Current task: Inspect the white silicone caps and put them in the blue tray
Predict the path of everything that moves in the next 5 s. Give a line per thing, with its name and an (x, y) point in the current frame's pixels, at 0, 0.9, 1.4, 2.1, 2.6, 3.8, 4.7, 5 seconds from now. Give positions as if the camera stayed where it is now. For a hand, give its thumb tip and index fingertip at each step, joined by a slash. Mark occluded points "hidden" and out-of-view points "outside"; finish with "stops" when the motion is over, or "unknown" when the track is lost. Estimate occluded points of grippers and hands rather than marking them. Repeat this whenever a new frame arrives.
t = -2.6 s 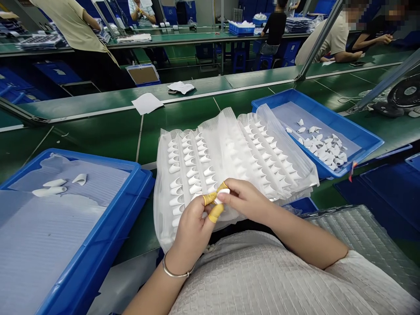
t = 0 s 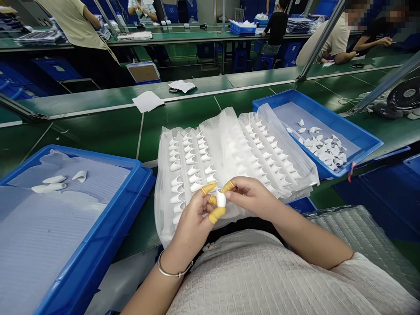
left hand: (222, 207)/(217, 190) (219, 208)/(221, 194) (220, 209)/(220, 193) (217, 209)/(217, 204) (217, 209)/(219, 203) (221, 204)/(215, 194) (219, 205)/(216, 200) (219, 203)/(215, 198)
right hand: (224, 195)/(225, 199) (225, 202)/(227, 195) (228, 201)/(226, 196) (225, 200)/(227, 196) (228, 201)/(226, 197) (223, 202)/(220, 189) (225, 193)/(227, 198) (226, 205)/(222, 191)

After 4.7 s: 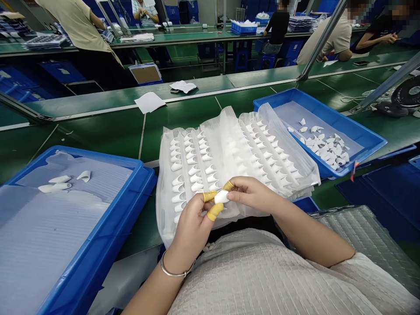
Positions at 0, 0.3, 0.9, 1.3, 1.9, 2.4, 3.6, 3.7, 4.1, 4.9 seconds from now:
white silicone cap: (222, 197) (221, 196) (220, 195) (221, 197) (220, 198) (227, 203) (227, 173) (227, 173) (227, 173) (228, 176)
white silicone cap: hidden hidden hidden hidden hidden hidden (206, 208) (211, 204) (216, 193) (214, 194)
left hand: (219, 204)/(216, 199) (219, 202)/(215, 198) (218, 204)/(213, 199) (219, 203)/(213, 199) (212, 201)/(213, 203) (220, 210)/(222, 212) unknown
right hand: (224, 193)/(226, 197) (225, 204)/(222, 190) (224, 203)/(221, 191) (225, 204)/(222, 194) (225, 203)/(225, 197) (228, 203)/(230, 203) (214, 209)/(222, 212) (210, 210)/(219, 213) (219, 196)/(223, 199) (232, 174)/(235, 180)

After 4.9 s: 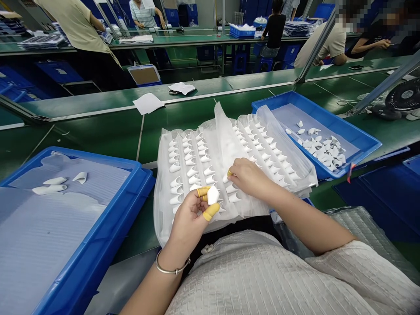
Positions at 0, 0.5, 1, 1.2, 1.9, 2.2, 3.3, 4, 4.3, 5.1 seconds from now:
white silicone cap: (213, 195) (215, 196) (221, 204) (220, 203) (219, 200) (220, 205) (221, 198) stops
left hand: (217, 203)/(211, 192) (218, 205)/(212, 193) (222, 213)/(220, 201) (221, 211)/(218, 198) (217, 207)/(213, 202) (220, 209)/(217, 208) (218, 207)/(214, 201) stops
right hand: (230, 176)/(234, 182) (226, 180)/(230, 185) (224, 182)/(227, 194) (220, 200)/(225, 201) (223, 210)/(218, 190) (217, 198)/(228, 204) (224, 199)/(226, 198) (224, 204)/(222, 194) (223, 205)/(222, 192) (223, 210)/(220, 195)

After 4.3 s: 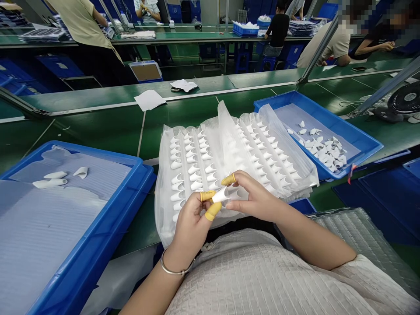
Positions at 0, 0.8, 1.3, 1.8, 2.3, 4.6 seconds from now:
white silicone cap: (220, 195) (221, 197) (222, 198) (223, 201) (226, 206) (226, 171)
left hand: (217, 203)/(214, 199) (217, 205)/(213, 200) (219, 206)/(216, 200) (220, 206)/(217, 206) (219, 212)/(222, 212) (89, 171)/(84, 174)
right hand: (225, 202)/(223, 189) (224, 208)/(222, 192) (225, 204)/(223, 193) (223, 211)/(220, 197) (227, 203)/(232, 210) (243, 176)/(243, 172)

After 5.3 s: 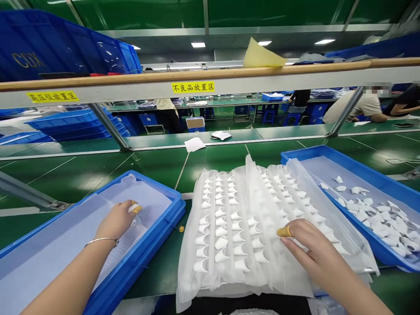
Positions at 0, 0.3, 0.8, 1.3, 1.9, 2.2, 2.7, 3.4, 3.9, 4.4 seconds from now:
white silicone cap: (133, 208) (153, 219) (241, 264) (248, 264) (250, 246) (256, 256) (255, 253) (251, 247) (252, 247) (255, 251)
white silicone cap: hidden hidden (232, 302) (234, 298) (245, 282) (248, 291) (246, 288) (242, 283) hidden hidden
white silicone cap: hidden hidden hidden hidden (238, 256) (243, 264) (241, 261) (236, 258) hidden hidden
right hand: (283, 238)/(280, 243) (288, 239)/(284, 243) (243, 254)/(247, 260) (253, 268)/(261, 277) (251, 245)/(254, 251) (248, 241)/(262, 255) (253, 249)/(256, 253) (253, 254)/(250, 243) (247, 261)/(248, 245) (258, 238)/(259, 255)

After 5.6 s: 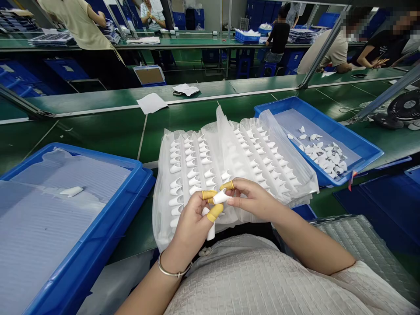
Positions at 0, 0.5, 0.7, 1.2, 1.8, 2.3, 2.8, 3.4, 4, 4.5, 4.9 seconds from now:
white silicone cap: (221, 197) (228, 201) (223, 199) (221, 199) (221, 201) (219, 197) (220, 197) (224, 204) (222, 167) stops
white silicone cap: (211, 231) (215, 234) (213, 232) (211, 231) (211, 231) (210, 231) (210, 231) (204, 227) (198, 222) (201, 209) (215, 191)
left hand: (219, 204)/(215, 196) (221, 207)/(219, 205) (219, 206)/(216, 202) (218, 207)/(215, 200) (211, 202)/(216, 203) (218, 203)/(213, 197) (218, 204)/(213, 197) (218, 212)/(220, 211) (198, 191)/(196, 185) (195, 185)/(193, 179) (218, 207)/(211, 188)
right hand: (225, 200)/(223, 197) (227, 182)/(234, 201) (225, 202)/(227, 199) (226, 198)/(228, 198) (224, 201)/(228, 202) (226, 204)/(222, 189) (224, 204)/(224, 195) (226, 200)/(230, 203) (227, 163)/(230, 171) (199, 225)/(206, 208) (218, 192)/(223, 197)

